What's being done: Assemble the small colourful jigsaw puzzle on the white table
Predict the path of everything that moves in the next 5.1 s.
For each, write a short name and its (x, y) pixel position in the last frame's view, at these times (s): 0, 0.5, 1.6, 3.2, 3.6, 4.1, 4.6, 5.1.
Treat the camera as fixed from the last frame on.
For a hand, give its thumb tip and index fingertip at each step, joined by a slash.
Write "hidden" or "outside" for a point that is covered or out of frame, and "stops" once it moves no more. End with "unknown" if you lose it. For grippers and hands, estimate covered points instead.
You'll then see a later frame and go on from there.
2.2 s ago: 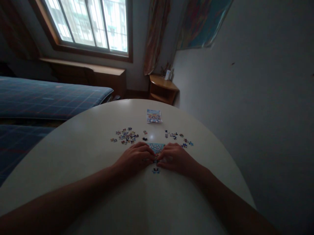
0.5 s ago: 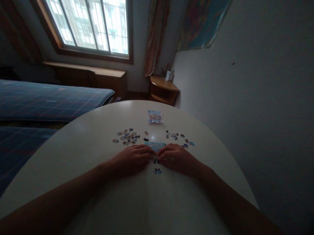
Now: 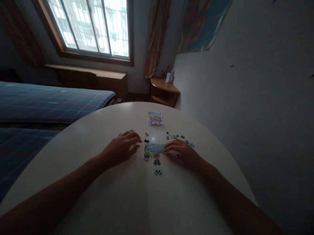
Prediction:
left hand: (138, 145)/(141, 143) (123, 136)/(124, 134) (126, 136)/(127, 129) (114, 130)/(116, 126) stops
right hand: (167, 154)/(164, 153) (171, 150)/(167, 147) (177, 143)/(175, 135) (194, 137)/(191, 133) (186, 137)/(185, 135) (183, 138)/(181, 137) (188, 142)/(188, 139) (189, 141)/(189, 136)

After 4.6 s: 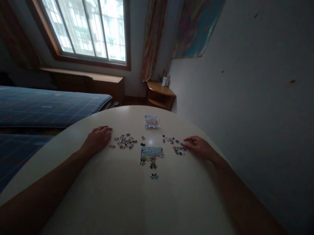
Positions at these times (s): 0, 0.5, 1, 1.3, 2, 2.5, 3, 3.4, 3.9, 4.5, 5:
right hand: (184, 145)/(184, 142) (185, 144)/(185, 139) (181, 144)/(182, 137) (181, 143)/(182, 138) (181, 142)/(182, 138) (182, 143)/(182, 138) (181, 145)/(181, 138) (180, 151)/(180, 138) (184, 140)/(181, 138) (188, 142)/(182, 139) (186, 142)/(182, 139)

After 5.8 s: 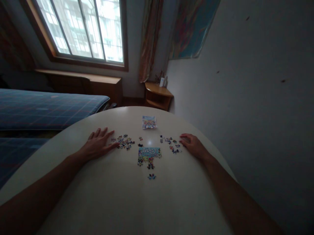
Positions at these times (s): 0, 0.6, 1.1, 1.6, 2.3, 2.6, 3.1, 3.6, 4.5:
right hand: (181, 140)/(179, 137) (178, 144)/(179, 138) (176, 147)/(178, 138) (172, 146)/(176, 136) (171, 146)/(169, 142) (167, 148)/(166, 141) (165, 149)/(162, 138) (165, 152)/(161, 142) (165, 152)/(162, 143)

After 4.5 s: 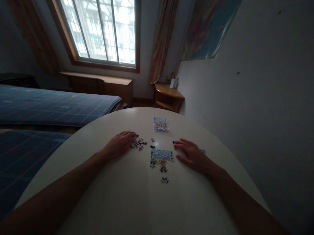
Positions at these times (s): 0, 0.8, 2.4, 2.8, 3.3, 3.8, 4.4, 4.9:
multicoloured jigsaw edge piece: hidden hidden (180, 154) (178, 155) (176, 157) (176, 160) (172, 162) (171, 162)
left hand: (130, 140)/(136, 136) (124, 135)/(131, 129) unknown
right hand: (177, 156)/(174, 146) (178, 156)/(174, 147) (181, 158)/(180, 155) (180, 157)/(177, 154) (178, 160)/(175, 156) (177, 165)/(177, 159) (173, 167)/(173, 162) (173, 166)/(171, 162)

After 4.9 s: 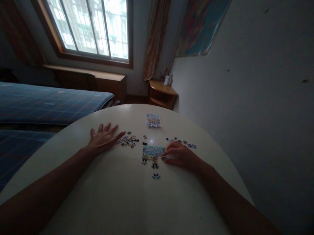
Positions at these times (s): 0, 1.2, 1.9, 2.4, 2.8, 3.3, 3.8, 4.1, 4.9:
orange and white jigsaw piece: (145, 136) (145, 136) (145, 137) (154, 140) (166, 164) (164, 168) stops
left hand: (123, 134)/(117, 125) (125, 137)/(117, 126) (125, 135)/(118, 126) (124, 135)/(117, 125) (124, 135)/(117, 125) (124, 135)/(117, 125) (123, 134)/(117, 126) (129, 138)/(130, 131) (137, 150)/(138, 150)
right hand: (165, 162)/(163, 158) (172, 143)/(170, 141) (145, 138)/(147, 138) (156, 141)/(154, 139) (168, 163)/(166, 165) (167, 168)/(164, 168) (167, 161)/(165, 162) (168, 156)/(166, 156) (172, 143)/(172, 141)

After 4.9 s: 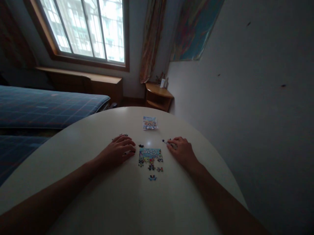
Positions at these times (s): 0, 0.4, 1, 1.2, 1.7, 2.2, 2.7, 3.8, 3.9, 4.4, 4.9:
dark multicoloured jigsaw piece: (178, 152) (178, 152) (178, 152) (178, 152) (178, 152) (178, 152) (177, 153) (176, 156) (176, 156) (172, 159) (165, 162)
left hand: (133, 153)/(135, 152) (138, 161)/(143, 157) (139, 172)/(147, 163) (139, 172)/(147, 163) (138, 173)/(148, 163) (138, 172)/(147, 163) (138, 172)/(147, 163) (136, 169)/(146, 163) stops
right hand: (168, 145)/(168, 142) (169, 148)/(168, 146) (177, 148)/(177, 147) (175, 149)/(175, 147) (180, 149)/(177, 146) (178, 153)/(177, 150) (178, 154)/(178, 152) (177, 158)/(177, 155) (177, 158)/(178, 156) (174, 160)/(174, 159) (167, 163)/(167, 162)

